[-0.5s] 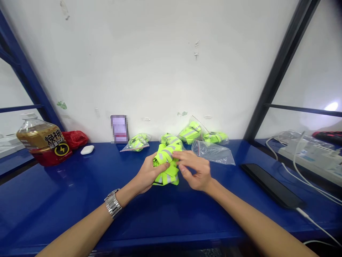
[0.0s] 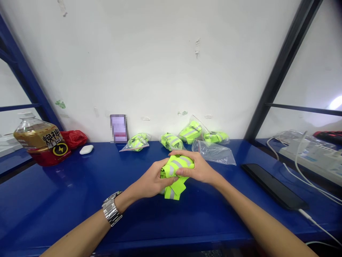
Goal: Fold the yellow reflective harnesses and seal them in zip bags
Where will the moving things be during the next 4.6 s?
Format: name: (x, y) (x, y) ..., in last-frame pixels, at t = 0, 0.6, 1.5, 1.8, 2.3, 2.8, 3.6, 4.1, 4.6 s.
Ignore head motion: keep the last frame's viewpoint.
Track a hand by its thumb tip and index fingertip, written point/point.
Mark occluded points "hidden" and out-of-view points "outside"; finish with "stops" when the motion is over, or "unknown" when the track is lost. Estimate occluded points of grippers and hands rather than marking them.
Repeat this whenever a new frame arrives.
clear zip bag: (214, 153) (214, 153) (214, 153) (214, 153) (214, 153) (214, 153) (214, 153) (202, 125) (144, 170)
left hand: (181, 177)/(182, 169) (176, 173)/(168, 163) (174, 172)/(172, 160) (176, 177)/(174, 161) (178, 176)/(176, 154) (175, 167)/(173, 160) (192, 141)/(202, 139) (188, 121)/(193, 118) (159, 162)/(158, 153)
right hand: (175, 173)/(170, 156) (177, 164)/(171, 158) (176, 163)/(175, 160) (177, 170)/(180, 162) (178, 169)/(187, 161) (176, 169)/(183, 161) (175, 178)/(181, 164) (179, 183)/(184, 166) (178, 176)/(184, 162)

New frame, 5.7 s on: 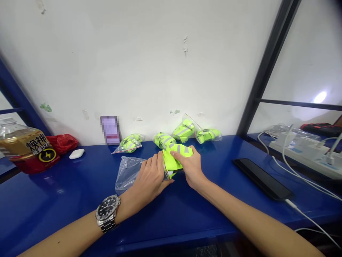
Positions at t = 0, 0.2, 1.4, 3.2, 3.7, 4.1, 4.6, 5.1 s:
yellow reflective harness: (174, 158) (172, 161) (174, 155) (167, 161) stops
clear zip bag: (134, 175) (132, 173) (136, 168) (136, 185) (136, 185) (136, 185) (136, 185) (123, 179)
left hand: (171, 180)/(165, 153) (163, 181)/(160, 151) (170, 179)/(167, 151) unknown
right hand: (173, 154)/(183, 152) (171, 153)/(180, 152) (172, 151)/(183, 154) (166, 164)/(172, 156) (166, 164)/(172, 156) (166, 164)/(172, 155) (165, 165)/(171, 155) (165, 162)/(171, 155)

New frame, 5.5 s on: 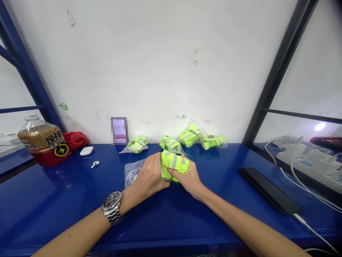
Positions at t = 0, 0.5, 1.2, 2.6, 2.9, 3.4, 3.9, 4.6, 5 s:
yellow reflective harness: (173, 165) (171, 169) (173, 172) (175, 176) (174, 177) (174, 172) (175, 176) (173, 170) (173, 171)
clear zip bag: (137, 172) (135, 172) (135, 170) (138, 171) (138, 172) (141, 162) (140, 165) (148, 160) (147, 157)
left hand: (163, 176)/(166, 158) (161, 180)/(167, 161) (161, 178)/(168, 160) (167, 179)/(174, 157) (164, 180)/(180, 160) (167, 175)/(164, 150) (167, 179)/(169, 163) (171, 178)/(170, 155) (164, 166)/(161, 170)
right hand: (169, 170)/(173, 163) (164, 177)/(169, 175) (166, 177)/(166, 169) (167, 173)/(170, 175) (166, 174)/(168, 176) (169, 168)/(172, 160) (169, 170)/(166, 167) (168, 166)/(167, 158) (168, 168)/(166, 159)

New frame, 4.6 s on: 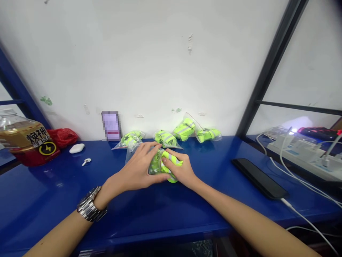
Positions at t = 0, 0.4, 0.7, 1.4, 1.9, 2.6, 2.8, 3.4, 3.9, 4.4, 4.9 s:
yellow reflective harness: (167, 164) (167, 165) (167, 166) (164, 163) (162, 163) (161, 161) (162, 159) (167, 168) (168, 173) (165, 171) (165, 171)
clear zip bag: (140, 155) (139, 152) (140, 153) (140, 153) (140, 150) (136, 154) (139, 152) (134, 162) (137, 165) (135, 164) (134, 165)
left hand: (165, 172)/(163, 149) (158, 160)/(155, 165) (157, 161)/(155, 167) (158, 162)/(153, 168) (153, 163)/(152, 166) (157, 163)/(154, 172) (161, 162)/(159, 169) (153, 177)/(162, 153) (156, 182)/(167, 155) (157, 181)/(165, 153) (156, 180)/(163, 158)
right hand: (162, 160)/(161, 153) (162, 162)/(160, 154) (163, 161)/(157, 158) (160, 165)/(156, 161) (160, 166)/(154, 157) (158, 170)/(154, 162) (159, 165)/(155, 156) (167, 163)/(160, 155) (162, 167)/(160, 165) (162, 167)/(157, 164) (161, 165)/(157, 165)

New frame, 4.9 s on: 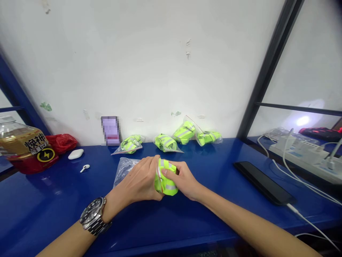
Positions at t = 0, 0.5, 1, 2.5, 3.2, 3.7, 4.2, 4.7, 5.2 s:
yellow reflective harness: (166, 177) (167, 182) (166, 173) (160, 174) (156, 181) (157, 165) (159, 165) (159, 170) (162, 163)
clear zip bag: (134, 171) (135, 172) (147, 170) (153, 170) (152, 179) (153, 165) (158, 165) (159, 169) (162, 161)
left hand: (157, 187)/(163, 163) (160, 185)/(170, 160) (158, 181)/(162, 155) (166, 179)/(166, 158) (177, 194)/(174, 173) (168, 171)/(157, 150) (158, 160)/(160, 148) (147, 157)/(154, 163) (149, 152)/(149, 154)
right hand: (162, 171)/(158, 171) (158, 174)/(163, 181) (170, 175)/(161, 167) (163, 178)/(163, 173) (166, 186)/(172, 187) (167, 180)/(168, 176) (180, 151)/(177, 153) (179, 158)/(174, 163) (181, 147)/(181, 146)

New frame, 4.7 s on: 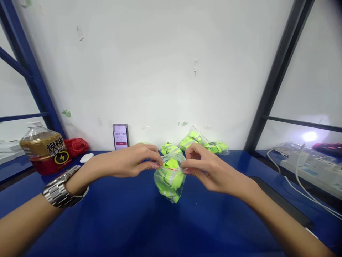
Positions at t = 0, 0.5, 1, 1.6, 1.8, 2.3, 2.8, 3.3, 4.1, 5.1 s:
yellow reflective harness: (170, 179) (172, 172) (173, 176) (173, 179) (172, 180) (171, 178) (172, 178) (173, 185) (168, 184) (168, 187)
clear zip bag: (170, 178) (172, 170) (173, 174) (173, 177) (172, 178) (171, 177) (172, 177) (173, 182) (169, 182) (168, 185)
left hand: (158, 165)/(164, 172) (161, 161)/(160, 162) (158, 171)/(159, 175) (160, 179)/(154, 179) (165, 167)/(149, 177) (160, 160)/(153, 165) (151, 164)/(160, 173) (158, 170)/(156, 165) (153, 163)/(155, 166) (157, 166)/(157, 169)
right hand: (189, 169)/(184, 173) (190, 157)/(190, 157) (193, 175)/(193, 181) (197, 175)/(188, 172) (199, 175)/(187, 174) (197, 177)/(189, 174) (194, 175)/(191, 174) (195, 162)/(195, 166) (194, 163)/(193, 167) (190, 168)/(188, 170)

